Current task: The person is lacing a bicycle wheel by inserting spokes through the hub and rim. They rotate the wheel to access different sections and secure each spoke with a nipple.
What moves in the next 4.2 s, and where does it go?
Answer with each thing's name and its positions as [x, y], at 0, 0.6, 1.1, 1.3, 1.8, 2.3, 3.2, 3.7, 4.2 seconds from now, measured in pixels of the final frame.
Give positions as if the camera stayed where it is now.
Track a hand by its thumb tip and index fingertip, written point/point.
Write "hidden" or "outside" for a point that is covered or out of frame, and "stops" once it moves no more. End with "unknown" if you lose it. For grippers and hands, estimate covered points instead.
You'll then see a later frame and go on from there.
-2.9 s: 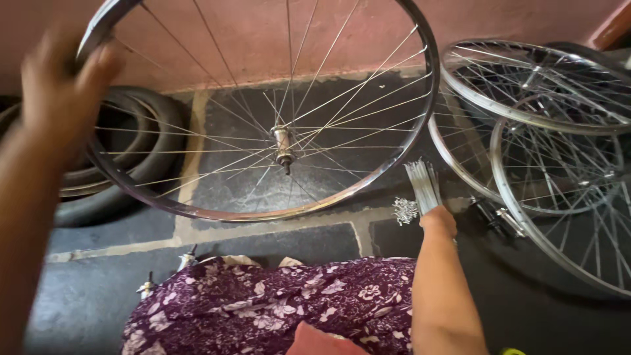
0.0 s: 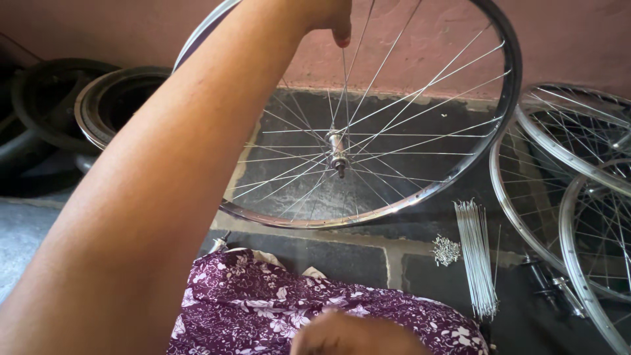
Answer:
partly laced bicycle wheel: [337, 150] [334, 145] [331, 145] [332, 146] [335, 152] [337, 155] [338, 154] [347, 157] [351, 157]
single steel spoke: hidden [396, 236] [370, 237] [365, 224] [354, 221] [353, 224] [332, 161] [337, 124] [341, 122]
left hand: [342, 44]/[333, 13] [337, 38]/[334, 12] [339, 49]/[335, 22] [339, 46]/[335, 21] [346, 46]/[347, 24] [352, 47]/[355, 24] [357, 44]/[353, 29] [378, 51]/[381, 34] [263, 83]/[243, 40]
right hand: [320, 335]/[313, 337] [398, 290]/[386, 270] [377, 250]/[371, 240] [365, 233]/[362, 224] [351, 230]/[348, 218] [351, 230]/[349, 221] [340, 224]/[358, 214] [347, 215]/[356, 197] [340, 211]/[352, 185]

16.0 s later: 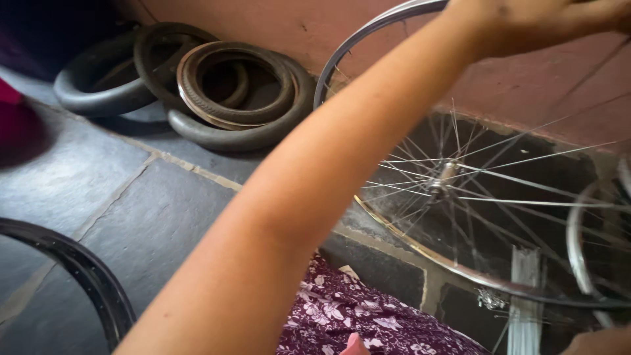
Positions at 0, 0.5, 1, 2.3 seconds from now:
partly laced bicycle wheel: [446, 177] [435, 162] [432, 188] [397, 171]
left hand: [603, 19]/[627, 12] outside [499, 47]/[497, 22] [307, 110]/[288, 80]

